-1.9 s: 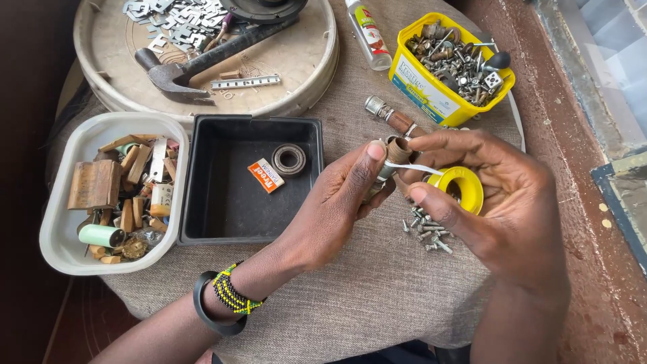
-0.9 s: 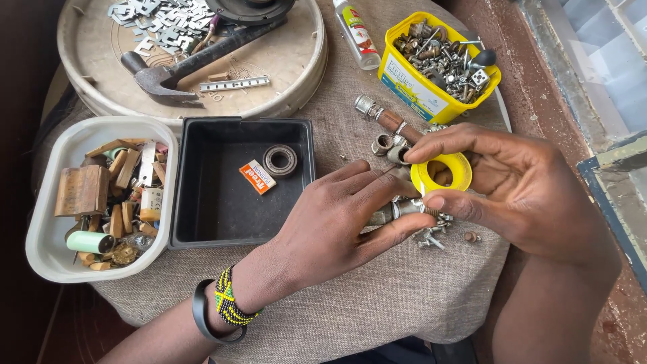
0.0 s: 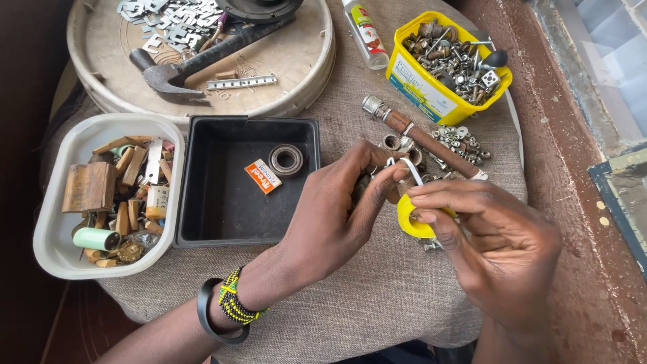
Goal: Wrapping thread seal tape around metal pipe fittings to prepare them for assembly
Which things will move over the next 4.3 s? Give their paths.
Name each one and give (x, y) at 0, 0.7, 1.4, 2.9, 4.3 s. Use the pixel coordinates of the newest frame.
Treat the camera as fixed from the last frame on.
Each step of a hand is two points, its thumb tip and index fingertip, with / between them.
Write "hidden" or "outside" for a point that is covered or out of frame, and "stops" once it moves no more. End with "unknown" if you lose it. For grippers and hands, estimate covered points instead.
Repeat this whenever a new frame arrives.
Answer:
short brass and steel threaded pipe fitting: (368, 183) (375, 172) (387, 192) (420, 174) (381, 196)
yellow roll of thread seal tape: (421, 214) (423, 215) (430, 213) (447, 194) hidden
left hand: (399, 176)/(390, 177) (397, 171)/(392, 175) (397, 169)/(399, 194) (414, 176)/(392, 191) (396, 201)/(400, 178)
right hand: (428, 207)/(419, 202) (416, 213)/(408, 186) (421, 202)/(411, 194) (426, 176)/(421, 171) (402, 198)/(401, 168)

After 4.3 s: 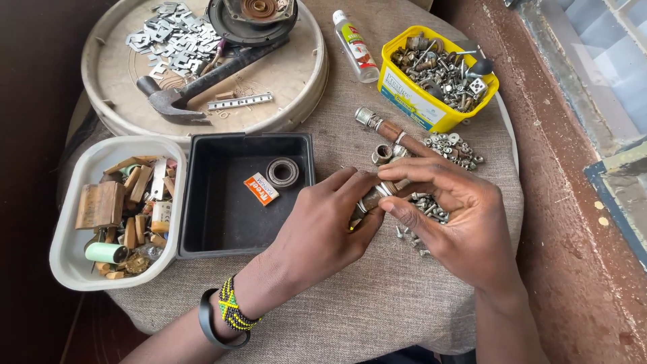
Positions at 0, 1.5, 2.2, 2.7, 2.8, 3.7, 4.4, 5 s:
short brass and steel threaded pipe fitting: (366, 203) (382, 186) (375, 174) (381, 172) (376, 171) (366, 172) stops
left hand: (382, 207)/(384, 185) (380, 190)/(356, 193) (380, 195)/(337, 174) (368, 179)/(353, 201) (369, 178)/(355, 196) (376, 185)/(339, 177) (381, 187)/(347, 166) (383, 190)/(339, 171)
right hand: (384, 204)/(382, 176) (422, 178)/(413, 172) (421, 190)/(410, 164) (416, 177)/(417, 182) (408, 171)/(414, 177) (400, 188)/(399, 158) (383, 186)/(386, 155) (402, 162)/(392, 154)

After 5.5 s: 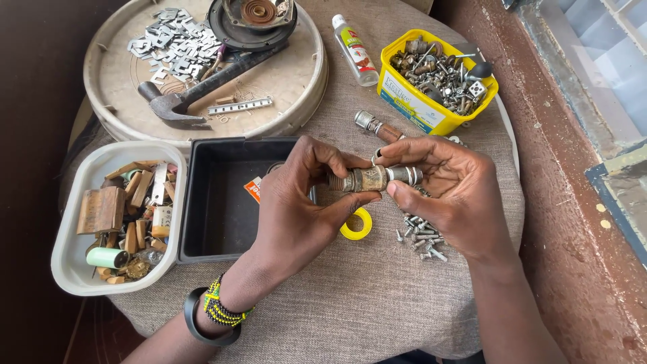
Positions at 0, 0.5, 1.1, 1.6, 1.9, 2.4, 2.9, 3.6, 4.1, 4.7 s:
short brass and steel threaded pipe fitting: (370, 179) (368, 178) (362, 165) (336, 150) (333, 158) (344, 172) (352, 180) (344, 189) stops
yellow roll of thread seal tape: (356, 223) (356, 223) (356, 223) (356, 223) (361, 210) (396, 192) (411, 173) (412, 178) (405, 204) (426, 200)
left hand: (382, 197)/(339, 180) (374, 188)/(336, 184) (363, 174)/(337, 130) (340, 156)/(358, 162) (342, 162)/(328, 184) (357, 199)/(359, 179) (392, 210)/(364, 199) (384, 195)/(363, 210) (373, 198)/(352, 209) (374, 197)/(352, 207)
right hand: (387, 190)/(387, 157) (395, 198)/(388, 164) (381, 206)/(383, 171) (365, 237)/(365, 196) (365, 226)/(365, 180) (414, 212)/(394, 165) (432, 196)/(418, 149) (417, 209)/(427, 151) (397, 216)/(389, 179) (410, 197)/(409, 191)

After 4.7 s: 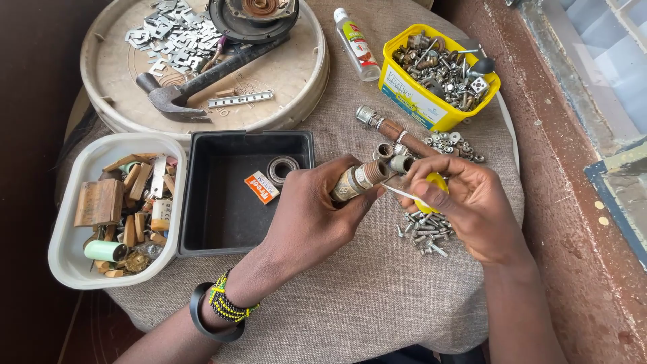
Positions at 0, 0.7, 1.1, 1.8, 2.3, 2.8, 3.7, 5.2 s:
short brass and steel threaded pipe fitting: (351, 183) (341, 174) (344, 156) (376, 173) (378, 182) (375, 179) (383, 177) (380, 197)
yellow roll of thread seal tape: (431, 193) (422, 251) (420, 215) (432, 184) (417, 160) (425, 192) (435, 189) (446, 196)
left hand: (379, 190)/(356, 200) (369, 179)/(341, 192) (342, 160)/(362, 144) (367, 181)/(385, 156) (356, 197)/(384, 157) (362, 199)/(395, 137) (378, 181)/(402, 164) (395, 195)/(415, 175)
right hand: (414, 191)/(413, 184) (401, 230)/(393, 228) (406, 192)/(396, 193) (411, 157)/(402, 147) (402, 135)/(393, 127) (406, 173)/(399, 164) (425, 174)/(415, 162) (434, 221)/(427, 182)

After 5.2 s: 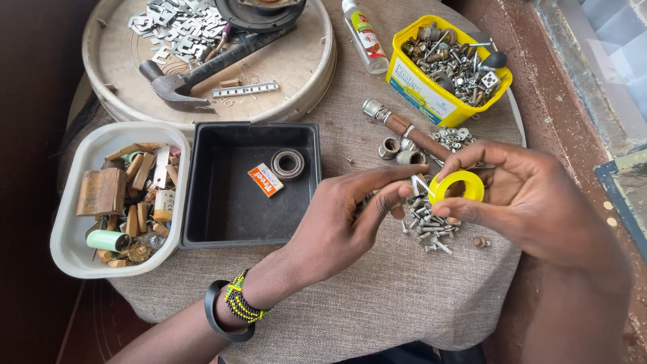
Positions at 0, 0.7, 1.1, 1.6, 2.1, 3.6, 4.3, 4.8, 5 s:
short brass and steel threaded pipe fitting: (389, 192) (399, 183) (390, 190) (361, 147) (347, 172) (384, 179) (384, 186) (397, 192) (391, 188)
yellow roll of thread seal tape: (456, 192) (451, 208) (443, 203) (382, 209) (373, 211) (363, 208) stops
left hand: (406, 190)/(426, 171) (400, 181)/(413, 165) (392, 174)/(413, 167) (361, 141)/(381, 132) (350, 133)/(372, 181) (384, 185)/(407, 149) (379, 195)/(390, 165) (383, 183)/(393, 182) (367, 188)/(382, 175)
right hand: (443, 217)/(437, 178) (420, 189)/(423, 185) (414, 190)/(416, 186) (359, 204)/(365, 200) (361, 215)/(361, 191) (410, 182)/(407, 173) (407, 190)/(406, 161) (415, 195)/(409, 166) (409, 204)/(402, 164)

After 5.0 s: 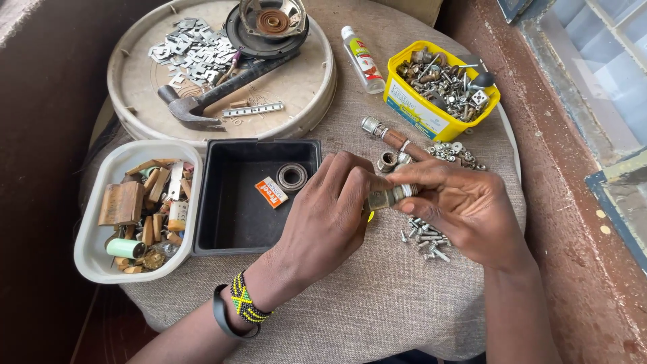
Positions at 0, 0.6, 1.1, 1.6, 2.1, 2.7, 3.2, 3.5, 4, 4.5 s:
short brass and steel threaded pipe fitting: (384, 197) (411, 154) (410, 162) (412, 167) (410, 207) (431, 180) (432, 182) (427, 186) (427, 223) (428, 221)
left hand: (363, 198)/(375, 185) (377, 175)/(367, 157) (368, 174)/(369, 163) (367, 176)/(369, 177) (371, 197)/(385, 188) (395, 211)/(402, 190) (396, 197)/(397, 154) (407, 226)/(399, 169) (385, 205)/(395, 208) (376, 205)/(397, 210)
right hand: (401, 211)/(393, 175) (444, 168)/(448, 138) (444, 176)/(445, 145) (449, 180)/(447, 149) (440, 205)/(425, 184) (466, 189)/(466, 161) (473, 194)/(474, 164) (464, 200)/(472, 167) (468, 225)/(469, 199) (470, 225)/(473, 199)

